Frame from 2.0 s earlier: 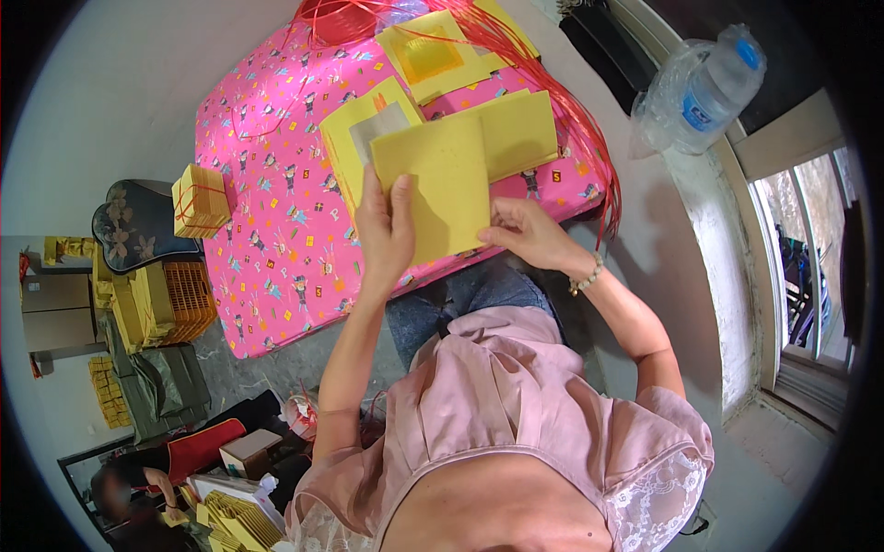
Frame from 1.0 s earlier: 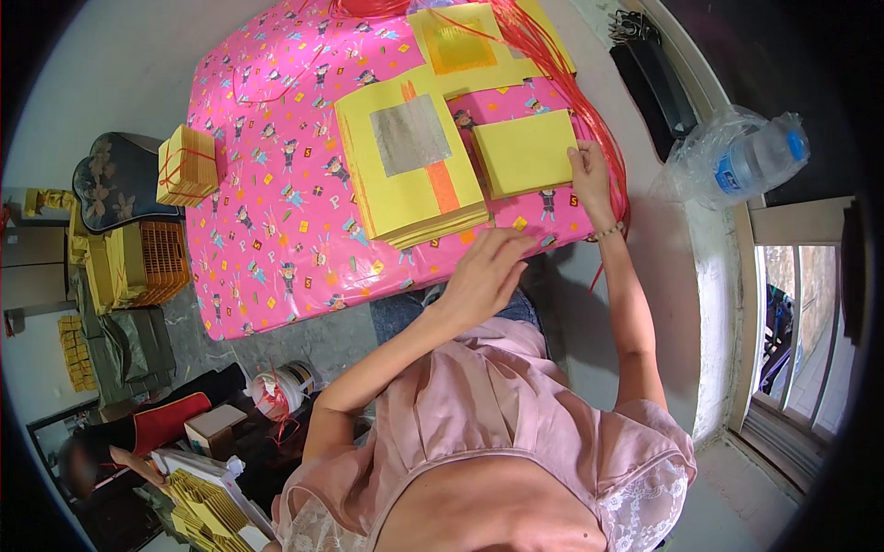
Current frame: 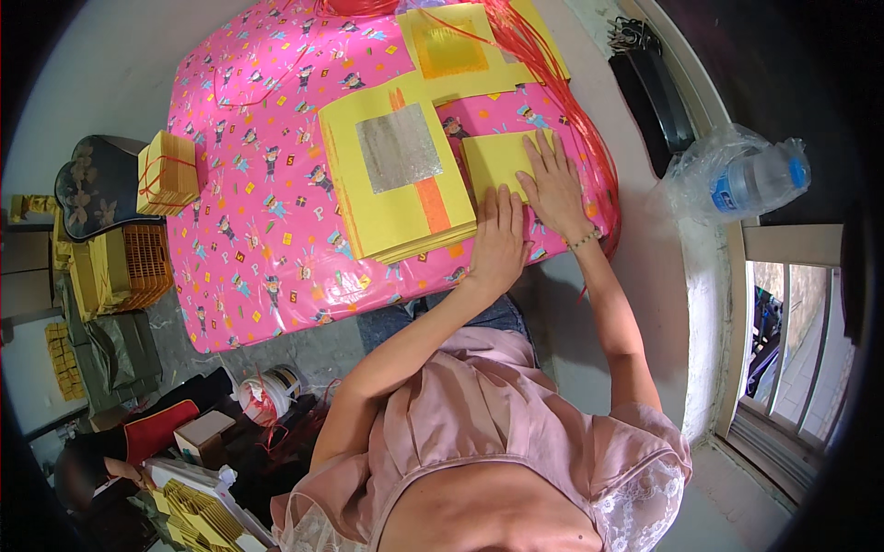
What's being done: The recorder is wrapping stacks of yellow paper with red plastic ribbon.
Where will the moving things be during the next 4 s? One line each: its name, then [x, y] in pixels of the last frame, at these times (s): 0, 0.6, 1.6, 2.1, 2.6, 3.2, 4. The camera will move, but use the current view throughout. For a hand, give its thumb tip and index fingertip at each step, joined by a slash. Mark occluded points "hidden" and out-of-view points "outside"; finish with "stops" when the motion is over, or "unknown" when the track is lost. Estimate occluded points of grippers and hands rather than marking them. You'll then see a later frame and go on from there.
yellow joss paper sheet: [398, 163] [398, 163] [379, 174] [379, 175] [372, 169] [357, 145] [374, 114]
left hand: [529, 243]/[514, 194] [520, 276]/[535, 241] [411, 229]/[404, 220] [408, 227]/[405, 219] [414, 223]/[403, 206] [403, 196]/[394, 162] [419, 164]/[393, 114]
right hand: [521, 174]/[529, 139] [528, 157]/[533, 122] [467, 208]/[465, 196] [467, 207]/[465, 196] [462, 202]/[463, 180] [417, 113]/[414, 102] [376, 86]/[377, 83]

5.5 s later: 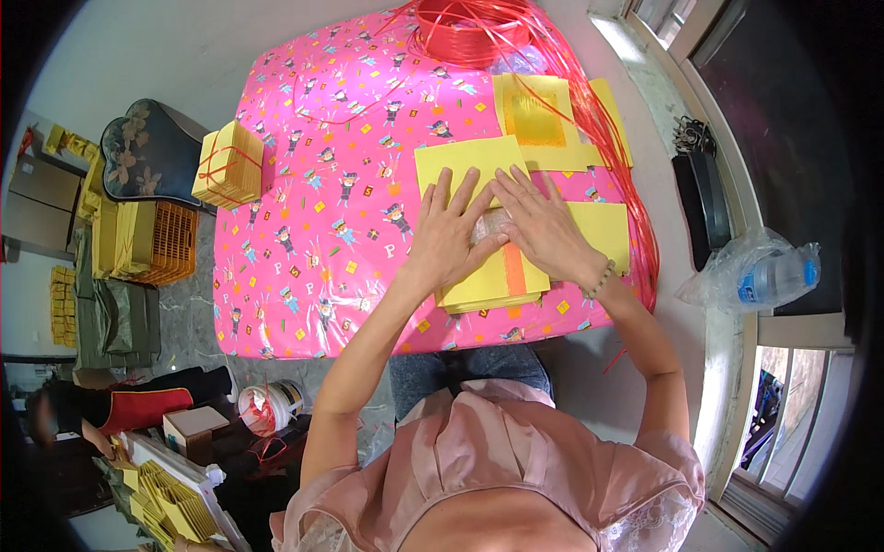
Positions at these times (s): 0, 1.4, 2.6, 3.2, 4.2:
yellow joss paper sheet: [471, 168] [482, 188] [622, 257] [600, 258] [590, 247]
left hand: [503, 238]/[490, 184] [486, 227]/[479, 180] [572, 276]/[600, 246] [568, 308]/[582, 262] [572, 307]/[572, 264]
right hand: [507, 226]/[501, 184] [508, 241]/[505, 197] [622, 227]/[617, 211] [609, 242]/[607, 229] [585, 248]/[591, 215]

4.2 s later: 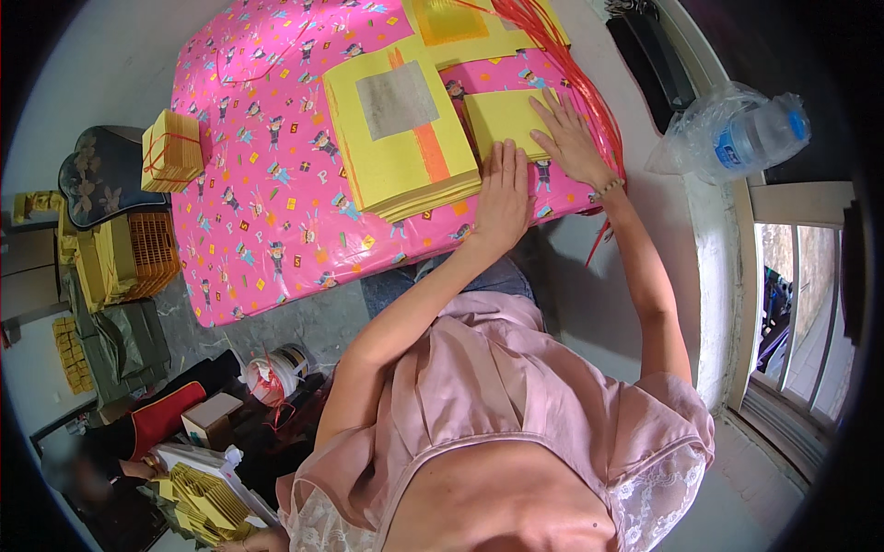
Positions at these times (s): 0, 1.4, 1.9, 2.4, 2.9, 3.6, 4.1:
yellow joss paper sheet: [399, 120] [375, 122] [375, 123] [364, 108] [359, 72] [369, 73] [371, 74]
left hand: [532, 199]/[519, 152] [415, 193]/[407, 171] [412, 190]/[406, 170] [398, 160]/[394, 144] [426, 141]/[406, 89] [432, 128]/[399, 79] [436, 131]/[400, 80]
right hand: [533, 135]/[534, 100] [463, 160]/[464, 153] [463, 155]/[464, 151] [454, 145]/[455, 126] [407, 43]/[411, 34] [385, 55]/[389, 53] [382, 56]/[386, 52]

